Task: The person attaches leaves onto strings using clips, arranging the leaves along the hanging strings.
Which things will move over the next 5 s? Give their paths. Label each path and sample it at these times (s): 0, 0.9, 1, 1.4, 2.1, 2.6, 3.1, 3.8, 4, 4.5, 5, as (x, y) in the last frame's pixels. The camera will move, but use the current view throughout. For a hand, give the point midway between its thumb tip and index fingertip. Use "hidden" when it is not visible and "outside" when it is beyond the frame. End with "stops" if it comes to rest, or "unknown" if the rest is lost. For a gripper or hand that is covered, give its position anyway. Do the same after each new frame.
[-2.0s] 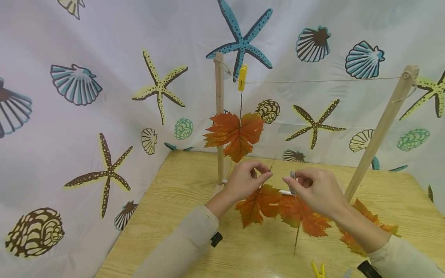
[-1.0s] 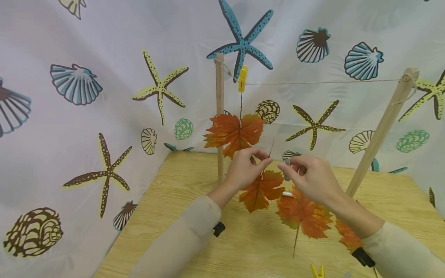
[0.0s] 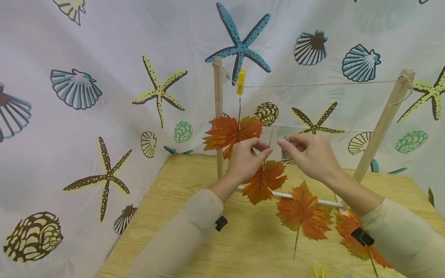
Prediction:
orange maple leaf: (264, 180) (265, 169) (266, 167) (266, 162) (267, 153) (265, 147) (265, 145) stops
gray clothespin: (286, 148) (282, 130) (282, 127) (280, 118) (278, 101) (273, 89) (270, 78) (265, 79) (265, 81) (264, 82) (265, 87)
left hand: (255, 148) (254, 137) (254, 135) (254, 129) (254, 120) (251, 115) stops
right hand: (263, 143) (260, 129) (260, 126) (257, 116) (257, 101) (254, 88) (252, 76) (246, 78) (247, 82) (246, 84) (247, 90)

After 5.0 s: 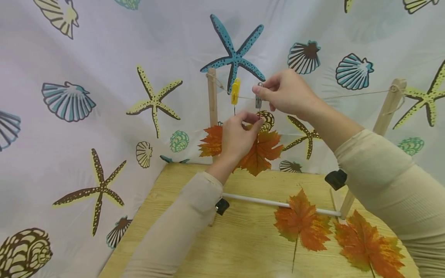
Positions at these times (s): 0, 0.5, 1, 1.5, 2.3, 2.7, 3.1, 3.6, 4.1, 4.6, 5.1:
left hand: (246, 121) (246, 126) (246, 126) (246, 127) (247, 132) (247, 134) (247, 135) (251, 141) (256, 147) (257, 153) (260, 155)
right hand: (241, 99) (242, 105) (248, 105) (251, 107) (258, 115) (262, 120) (266, 130) (269, 142) (269, 149) (270, 158) (269, 164)

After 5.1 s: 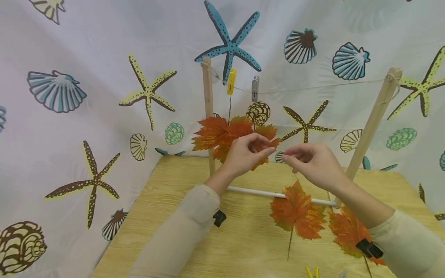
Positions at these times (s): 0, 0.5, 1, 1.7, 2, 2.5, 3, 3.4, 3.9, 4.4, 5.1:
left hand: (256, 147) (259, 148) (262, 156) (265, 173) (267, 180) (268, 186) (269, 193) (271, 203) (275, 210) (276, 218) (277, 228)
right hand: (265, 156) (267, 161) (271, 167) (275, 184) (277, 189) (276, 193) (278, 199) (280, 205) (284, 212) (283, 220) (284, 233)

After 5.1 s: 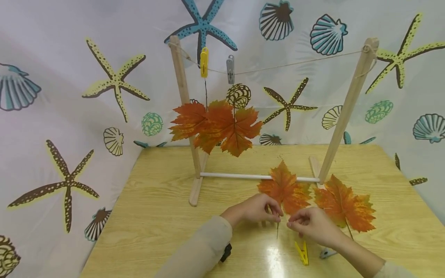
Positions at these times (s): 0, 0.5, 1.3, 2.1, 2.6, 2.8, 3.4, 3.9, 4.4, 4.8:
orange maple leaf: (283, 189) (283, 189) (282, 189) (281, 189) (270, 189) (270, 189) (270, 189) (265, 190) (260, 192) (258, 192)
yellow clothespin: (302, 252) (302, 252) (303, 254) (303, 252) (303, 253) (302, 252) (300, 246) (299, 245) stops
right hand: (269, 215) (271, 222) (274, 231) (281, 238) (279, 240) (279, 240) (278, 238) (279, 236) (279, 235) (276, 230)

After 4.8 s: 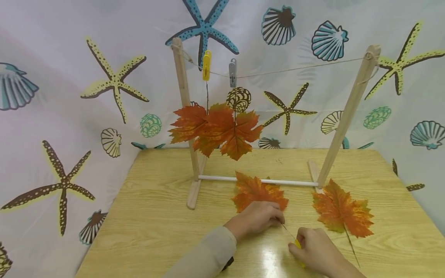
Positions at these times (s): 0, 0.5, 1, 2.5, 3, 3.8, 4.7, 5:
orange maple leaf: (258, 196) (247, 201) (246, 204) (247, 194) (249, 190) (254, 184) (261, 172) (263, 163)
yellow clothespin: (299, 248) (302, 234) (300, 226) (291, 187) (288, 175) (287, 159) (286, 131) (284, 119)
left hand: (265, 215) (265, 205) (263, 196) (256, 172) (253, 165) (254, 154) (255, 139) (256, 129)
right hand: (275, 235) (277, 221) (276, 210) (270, 178) (267, 169) (266, 154) (266, 129) (265, 118)

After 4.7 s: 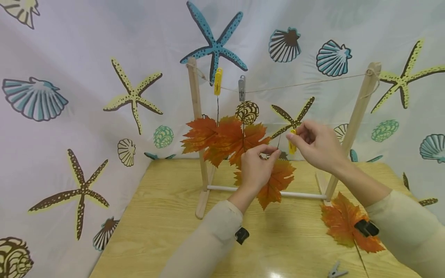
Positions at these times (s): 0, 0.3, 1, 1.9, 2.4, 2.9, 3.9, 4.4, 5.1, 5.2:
orange maple leaf: (269, 181) (271, 172) (273, 164) (273, 154) (275, 152) (273, 150) (269, 142) (268, 141) (267, 145) (267, 145)
yellow clothespin: (293, 141) (291, 130) (288, 119) (283, 97) (284, 88) (283, 80) (270, 84) (270, 87) stops
left hand: (263, 149) (264, 140) (262, 132) (261, 123) (264, 120) (262, 116) (257, 111) (255, 112) stops
right hand: (273, 139) (273, 128) (271, 118) (267, 100) (268, 90) (266, 82) (254, 87) (252, 90) stops

